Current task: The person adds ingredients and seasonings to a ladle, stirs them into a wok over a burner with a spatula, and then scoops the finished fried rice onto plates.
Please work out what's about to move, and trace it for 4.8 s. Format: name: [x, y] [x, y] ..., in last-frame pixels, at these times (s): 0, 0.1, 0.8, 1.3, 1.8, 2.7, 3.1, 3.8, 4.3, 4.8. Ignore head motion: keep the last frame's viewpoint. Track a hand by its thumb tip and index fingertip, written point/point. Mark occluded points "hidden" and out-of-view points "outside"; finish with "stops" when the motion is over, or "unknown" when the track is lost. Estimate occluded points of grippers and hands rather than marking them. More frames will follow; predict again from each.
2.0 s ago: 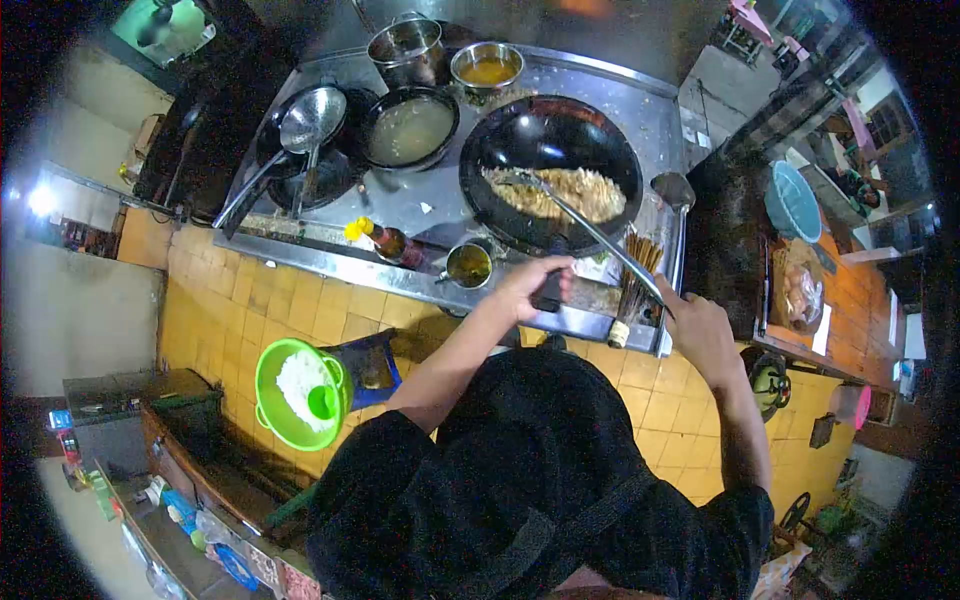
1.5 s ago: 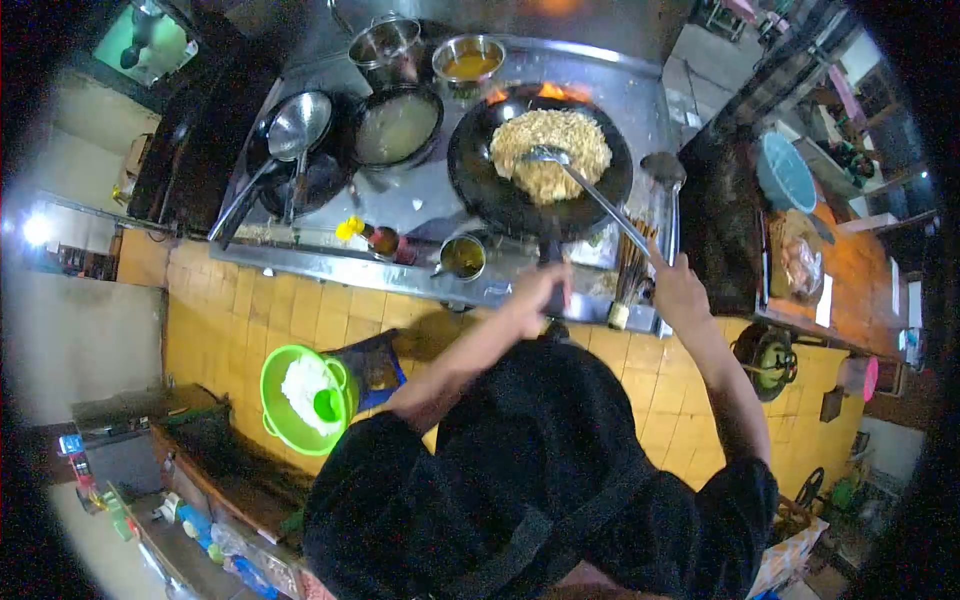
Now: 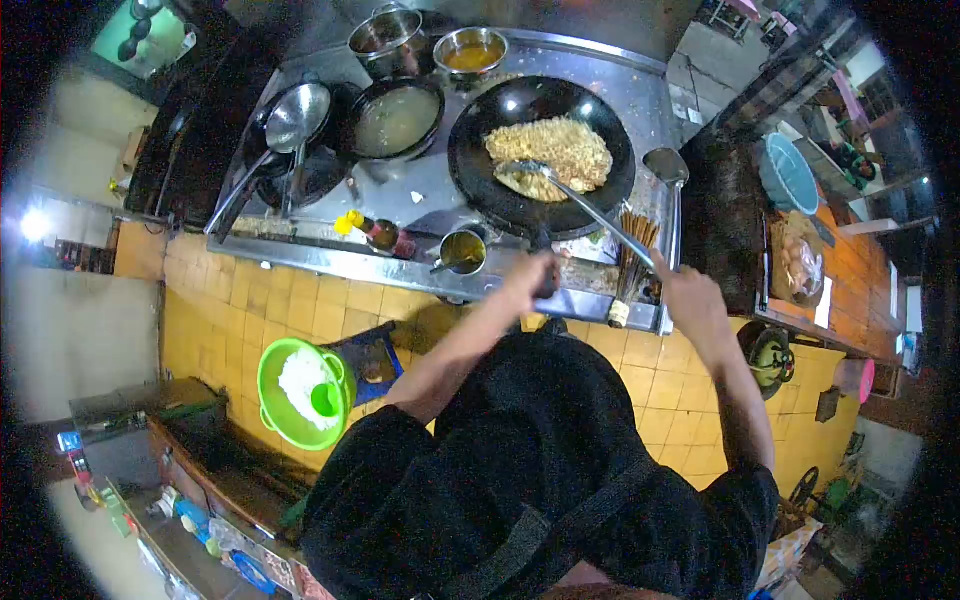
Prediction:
black wok with fried rice: [542, 157] [545, 157] [552, 132] [546, 128] [541, 129] [545, 158] [544, 127] [541, 147] [552, 161] [546, 151]
long-handled steel ladle: [591, 210] [594, 209] [591, 154] [583, 186] [567, 185] [616, 184] [602, 178] [578, 185] [601, 204] [615, 190]
left hand: [565, 266]/[564, 274] [591, 303]/[590, 311] [556, 244]/[554, 247] [558, 246]/[554, 248] [561, 238]/[563, 245] [587, 303]/[583, 317] [551, 247]/[548, 245] [572, 238]/[570, 249] [606, 312]/[603, 332] [569, 276]/[566, 285]
right hand: [676, 287]/[659, 253] [668, 289]/[655, 253] [637, 256]/[638, 217] [594, 242]/[604, 225] [611, 263]/[613, 236] [678, 255]/[669, 223] [649, 229]/[654, 224] [626, 231]/[629, 234] [674, 280]/[661, 245] [668, 249]/[662, 236]

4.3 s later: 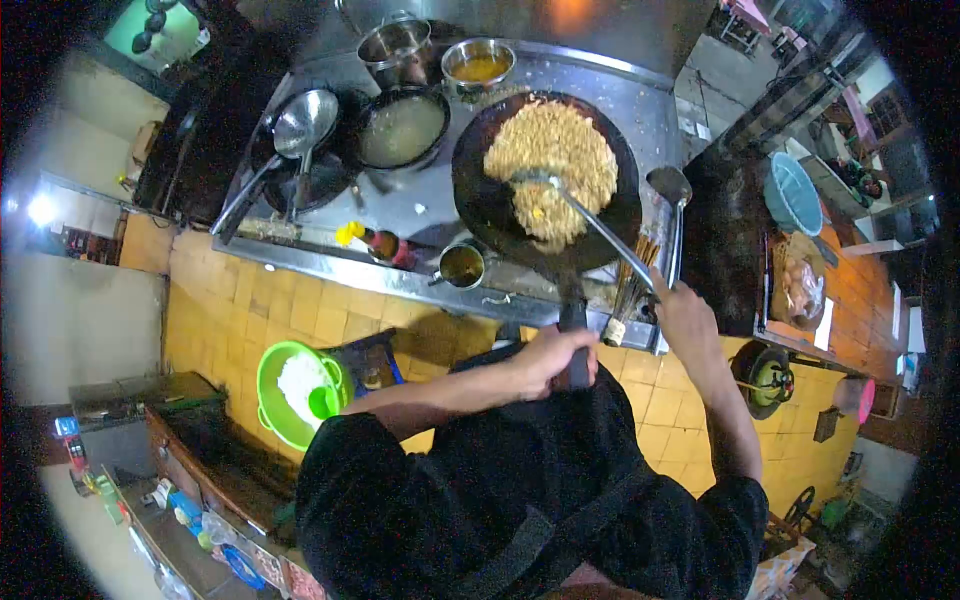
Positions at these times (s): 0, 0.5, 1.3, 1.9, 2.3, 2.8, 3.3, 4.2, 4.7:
black wok with fried rice: [547, 180] [545, 169] [551, 142] [547, 178] [555, 176] [555, 144] [553, 143] [551, 184] [549, 172]
long-handled steel ladle: [597, 223] [613, 210] [587, 177] [592, 230] [614, 207] [592, 185] [604, 193] [592, 234] [616, 211]
left hand: [595, 333]/[592, 352] [562, 295]/[559, 303] [554, 255]/[552, 259] [587, 324]/[585, 340] [573, 326]/[568, 341] [553, 262]/[551, 264] [549, 264]/[548, 266] [592, 339]/[590, 350] [558, 291]/[555, 301]
right hand: [668, 302]/[656, 266] [664, 270]/[658, 257] [609, 227]/[616, 226] [665, 312]/[649, 278] [674, 288]/[670, 252] [624, 263]/[625, 227] [646, 276]/[654, 241] [648, 312]/[649, 272] [660, 313]/[668, 275]

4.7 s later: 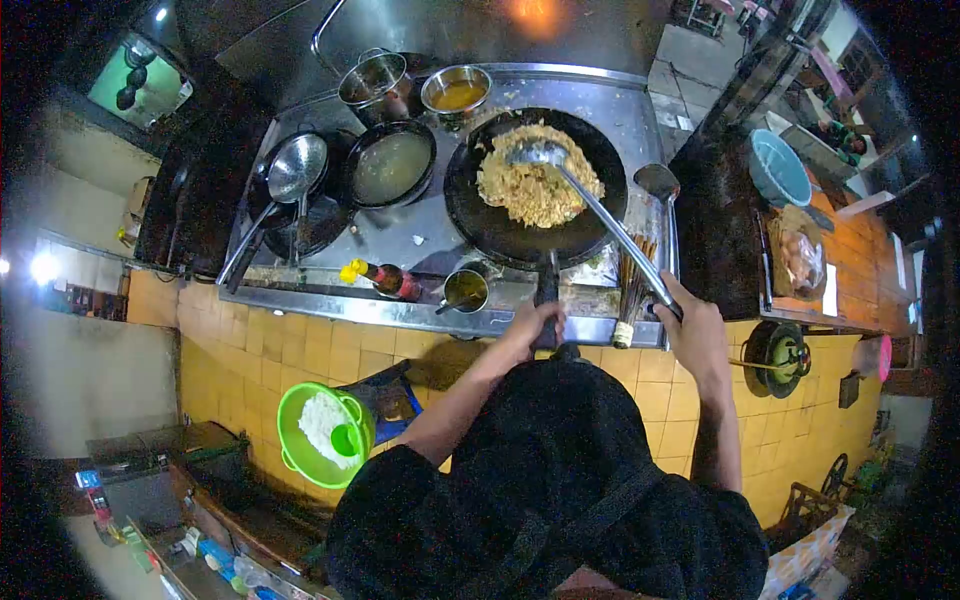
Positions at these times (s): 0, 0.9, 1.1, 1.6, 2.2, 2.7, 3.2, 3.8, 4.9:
black wok with fried rice: [535, 187] [552, 165] [564, 169] [599, 215] stops
long-handled steel ladle: [605, 216] [580, 188] [599, 197] [609, 238] stops
left hand: [560, 302]/[558, 312] [548, 273]/[546, 279] [540, 278]/[545, 285] [596, 405]/[584, 411] [731, 416]/[725, 417] [757, 480]/[755, 476] [765, 506]/[763, 500] [767, 554]/[765, 548] [758, 566]/[761, 569]
right hand: [661, 307]/[663, 269] [583, 260]/[596, 232] [591, 261]/[592, 250] [676, 483]/[683, 476] [713, 592]/[711, 592] outside unknown

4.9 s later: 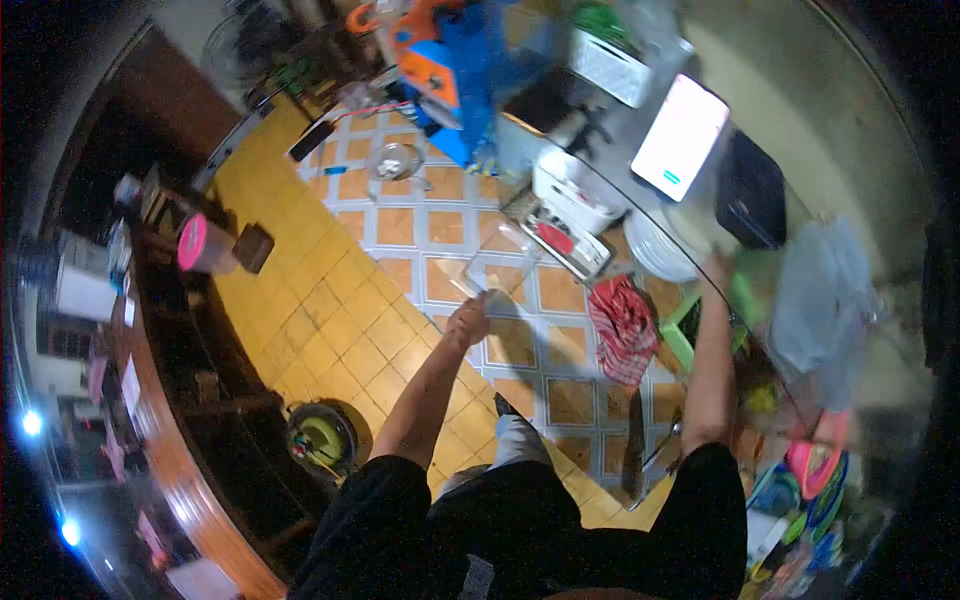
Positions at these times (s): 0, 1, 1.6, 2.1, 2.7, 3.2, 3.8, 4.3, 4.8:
clear plastic container: [497, 264] [370, 422] [470, 298] [469, 292] [430, 261] [397, 270] hidden hidden hidden
round white plate: hidden hidden hidden [673, 240] [593, 319] [505, 282] hidden hidden hidden
left hand: [487, 315]/[484, 289] [389, 451]/[386, 449] [472, 349]/[462, 318] [464, 339]/[454, 314] [441, 307]/[425, 288] [425, 491]/[417, 486] outside outside/[619, 595] outside
right hand: [717, 242]/[716, 247] [738, 260]/[743, 258] [614, 369]/[615, 359] [740, 226]/[743, 224] [628, 312]/[628, 301] [535, 314]/[536, 295] outside outside outside

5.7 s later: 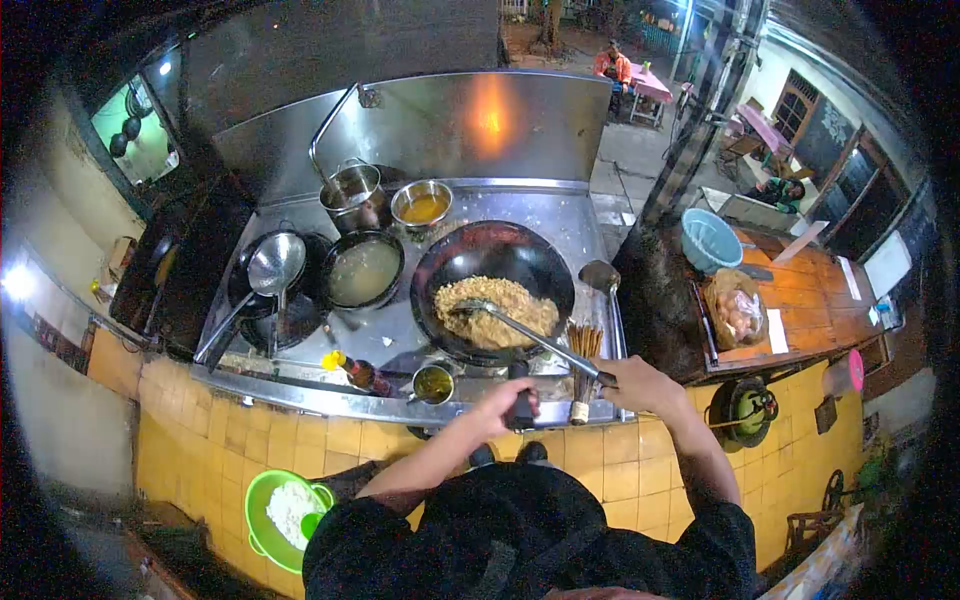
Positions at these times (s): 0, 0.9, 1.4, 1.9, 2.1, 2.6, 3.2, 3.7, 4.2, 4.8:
black wok with fried rice: [492, 292] [493, 296] [491, 297] [490, 292] [490, 269] [486, 267] [487, 270] [494, 294] [497, 296] [491, 267]
long-handled steel ladle: [534, 336] [537, 349] [532, 339] [556, 316] [537, 293] [529, 311] [513, 315] [541, 333] [544, 349] [555, 307]
left hand: [532, 373]/[534, 382] [509, 372]/[509, 383] [535, 404]/[537, 416] [516, 388]/[519, 400] [508, 360]/[506, 365] [502, 370]/[502, 376] [511, 360]/[512, 366] [544, 394]/[548, 406] [543, 396]/[539, 409] [511, 360]/[509, 367]
right hand: [608, 388]/[595, 362] [603, 407]/[592, 383] [603, 407]/[592, 376] [622, 391]/[615, 357] [580, 372]/[581, 336] [546, 366]/[554, 351] [571, 370]/[563, 347] [614, 389]/[606, 360] [614, 404]/[603, 374] [635, 370]/[628, 340]

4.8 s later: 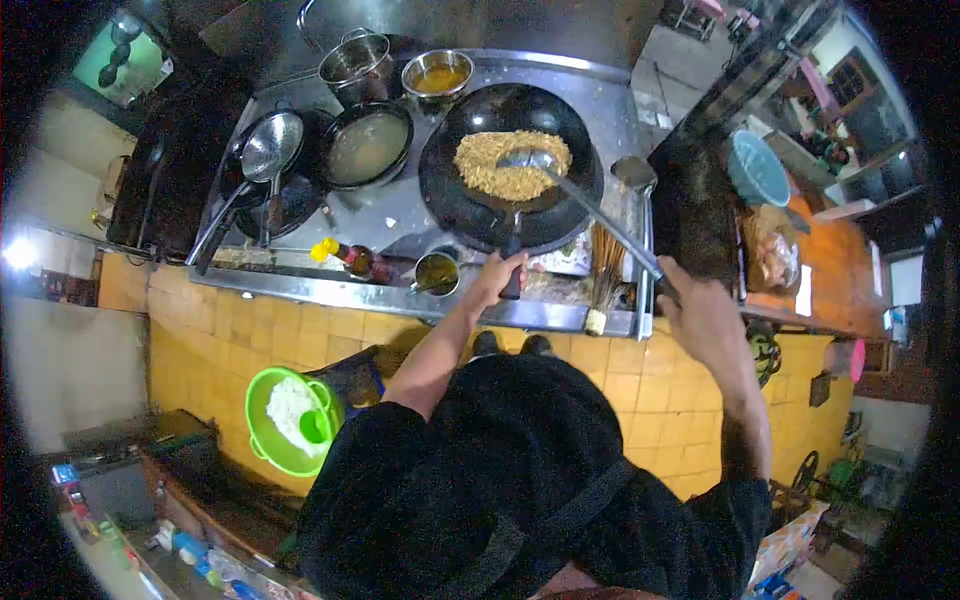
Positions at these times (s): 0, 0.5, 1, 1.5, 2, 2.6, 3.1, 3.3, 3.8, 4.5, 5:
long-handled steel ladle: [590, 207] [548, 202] [531, 161] [533, 153] [531, 166] [530, 157] [537, 176] [543, 190] [547, 182] [581, 169] [564, 199]
right hand: [671, 302]/[669, 263] [606, 249]/[608, 242] [574, 203]/[572, 197] [581, 183]/[579, 174] [586, 194]/[583, 188] [565, 198]/[568, 197] [576, 216]/[582, 219] [576, 225]/[580, 205] [577, 247]/[587, 218] [645, 233]/[641, 203] [629, 264]/[627, 238]

